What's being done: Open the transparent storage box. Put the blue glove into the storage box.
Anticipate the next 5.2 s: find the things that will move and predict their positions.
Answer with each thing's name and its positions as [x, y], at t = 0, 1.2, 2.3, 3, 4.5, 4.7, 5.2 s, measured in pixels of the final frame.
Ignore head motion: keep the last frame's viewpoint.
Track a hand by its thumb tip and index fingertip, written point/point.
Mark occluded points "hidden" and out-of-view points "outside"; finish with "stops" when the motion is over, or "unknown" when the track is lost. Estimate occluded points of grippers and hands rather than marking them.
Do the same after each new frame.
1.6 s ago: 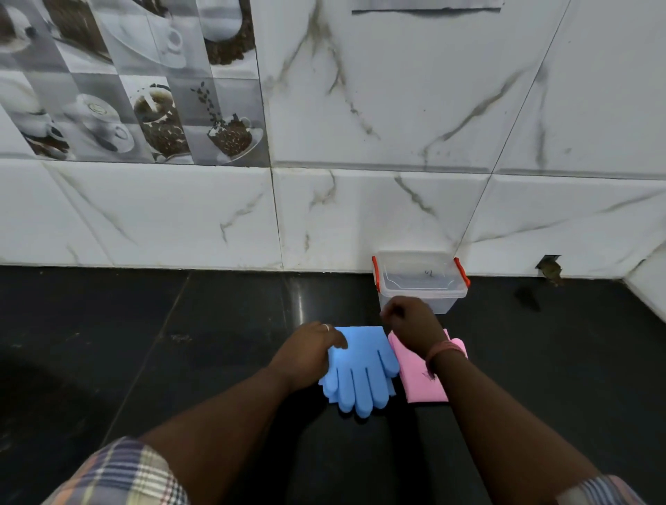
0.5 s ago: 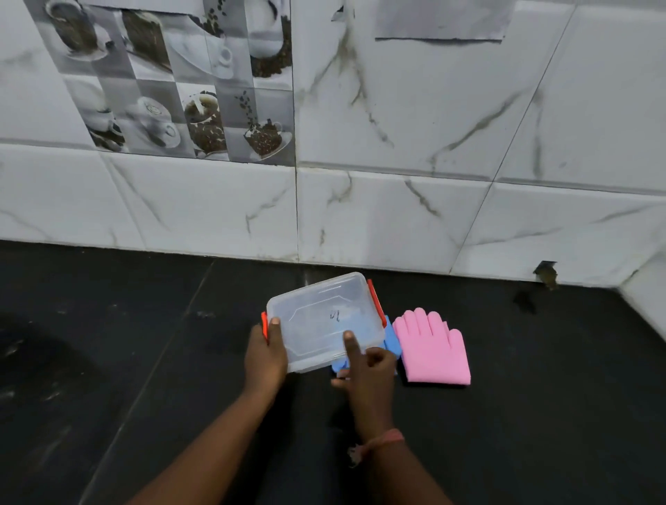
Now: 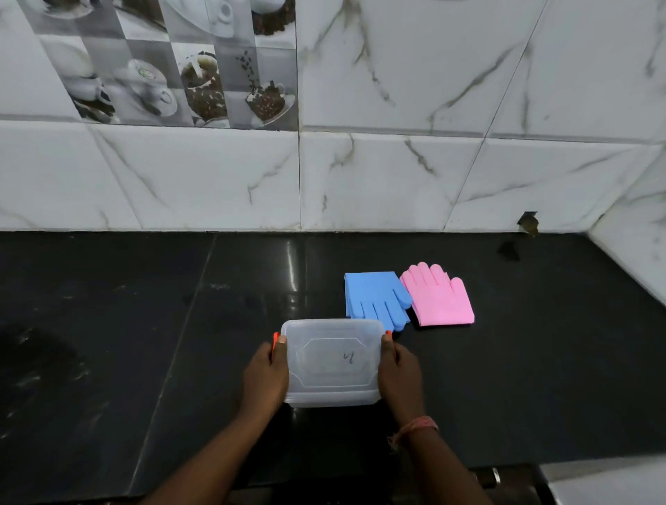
blue rubber glove: [377, 298] [377, 298] [377, 298] [373, 301] [348, 333] [346, 342] [349, 319]
transparent storage box: [332, 367] [335, 369] [348, 349] [365, 350] stops
transparent box lid: [332, 359] [335, 360] [327, 254] [314, 256] stops
left hand: [280, 334]/[286, 361] [289, 362]/[301, 366] [321, 307]/[312, 328] [308, 297]/[310, 308] [323, 320]/[326, 314] [332, 328]/[321, 323] [336, 307]/[317, 299]
right hand: [387, 333]/[372, 353] [326, 397]/[318, 328] [341, 260]/[332, 258] [364, 272]/[358, 273] [366, 327]/[367, 322] [369, 335]/[369, 325] [368, 315]/[367, 303]

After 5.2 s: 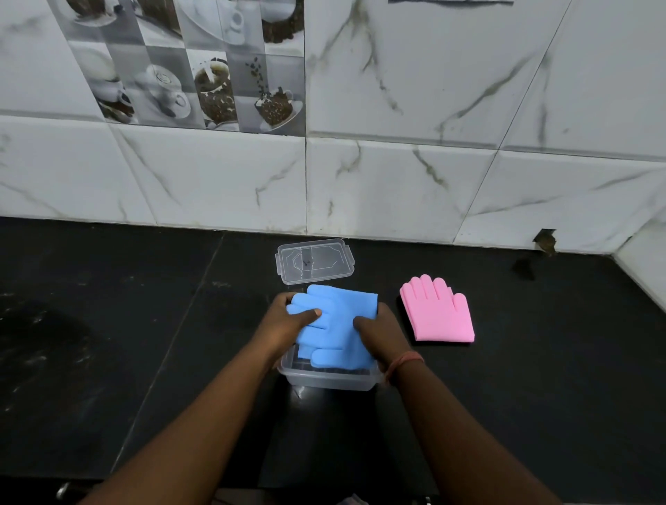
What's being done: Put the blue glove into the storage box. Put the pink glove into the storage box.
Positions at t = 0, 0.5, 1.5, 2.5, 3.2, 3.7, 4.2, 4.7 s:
blue rubber glove: [335, 327] [335, 340] [346, 361] [344, 356] [344, 356] [342, 350] [359, 363] [359, 363]
left hand: [324, 314]/[308, 304] [318, 335]/[295, 313] [330, 359]/[337, 359] [328, 348]/[343, 334] [317, 346]/[322, 339] [318, 328]/[318, 333] [350, 309]/[350, 311] [433, 294]/[427, 294]
right hand: [357, 325]/[358, 313] [359, 336]/[360, 326] [364, 335]/[366, 333] [360, 362]/[354, 341] [363, 362]/[359, 340] [346, 363]/[353, 344] [371, 318]/[369, 321] [453, 313]/[470, 311]

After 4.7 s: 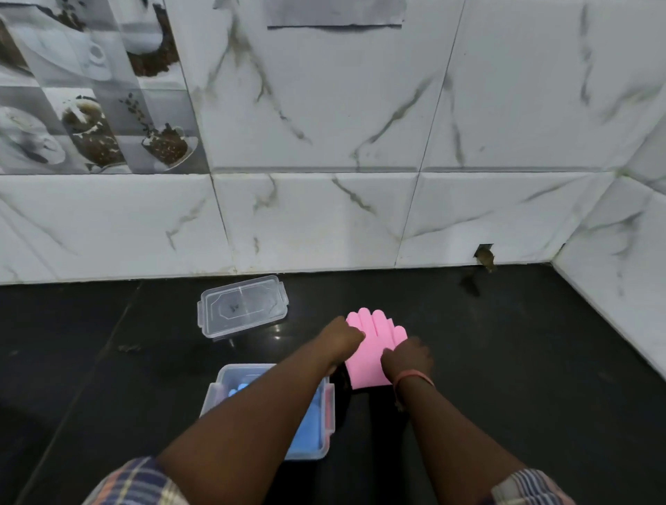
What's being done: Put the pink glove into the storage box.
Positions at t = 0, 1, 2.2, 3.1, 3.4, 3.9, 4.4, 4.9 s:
pink rubber glove: [373, 348] [313, 338] [262, 409] [278, 404] [283, 403] [274, 396] [283, 381] [258, 397]
transparent storage box: [273, 411] [273, 411] [273, 411] [273, 411] [273, 411] [275, 429] [268, 423] [258, 423]
left hand: [362, 337]/[357, 337] [290, 307]/[302, 311] [238, 415]/[241, 387] [253, 418]/[275, 365] [262, 408]/[282, 362] [239, 361]/[245, 341] [224, 390]/[226, 394] [208, 399]/[211, 398]
right hand: [389, 353]/[409, 347] [327, 323]/[316, 320] [295, 400]/[281, 377] [300, 393]/[292, 382] [299, 397]/[296, 386] [303, 392]/[299, 372] [310, 378]/[303, 362] [289, 386]/[285, 372]

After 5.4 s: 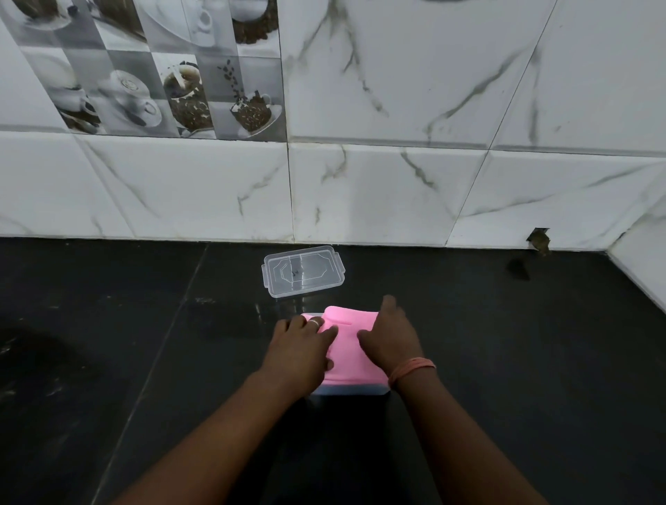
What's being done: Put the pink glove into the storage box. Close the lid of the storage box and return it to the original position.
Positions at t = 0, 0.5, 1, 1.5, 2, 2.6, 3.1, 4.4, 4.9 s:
transparent box lid: [303, 271] [303, 271] [303, 271] [303, 271] [303, 271] [303, 271] [303, 271] [339, 273] [346, 344]
left hand: [329, 356]/[336, 320] [320, 350]/[327, 326] [331, 353]/[327, 334] [307, 338]/[305, 335] [322, 359]/[314, 349] [334, 365]/[324, 346] [314, 305]/[314, 305] [277, 270]/[291, 261] [300, 333]/[305, 296]
right hand: [365, 333]/[383, 305] [360, 372]/[339, 317] [352, 370]/[335, 325] [335, 375]/[327, 333] [335, 378]/[325, 335] [334, 377]/[327, 330] [344, 307]/[337, 312] [397, 248]/[369, 262] [387, 331]/[390, 304]

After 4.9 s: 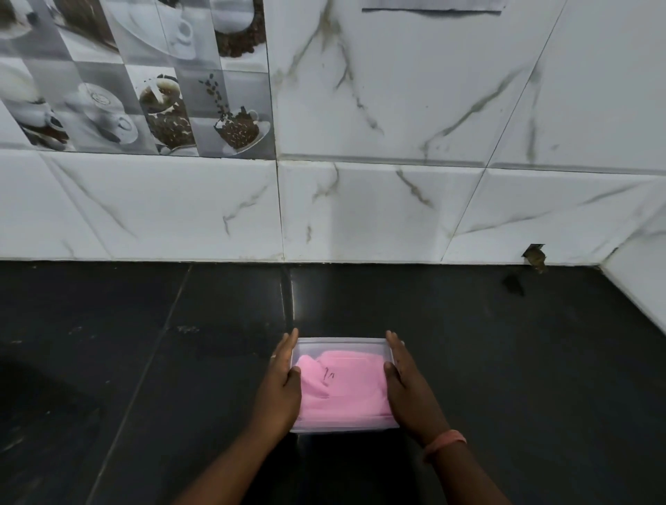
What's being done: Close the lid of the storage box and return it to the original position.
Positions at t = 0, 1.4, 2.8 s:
pink rubber glove: [342, 385] [342, 385] [346, 290]
transparent storage box: [342, 388] [342, 393] [347, 293]
transparent box lid: [342, 382] [343, 388] [348, 287]
left hand: [292, 370]/[297, 328] [301, 371]/[301, 381] [307, 287]/[319, 279]
right hand: [387, 365]/[388, 334] [387, 354]/[389, 373] [387, 298]/[382, 283]

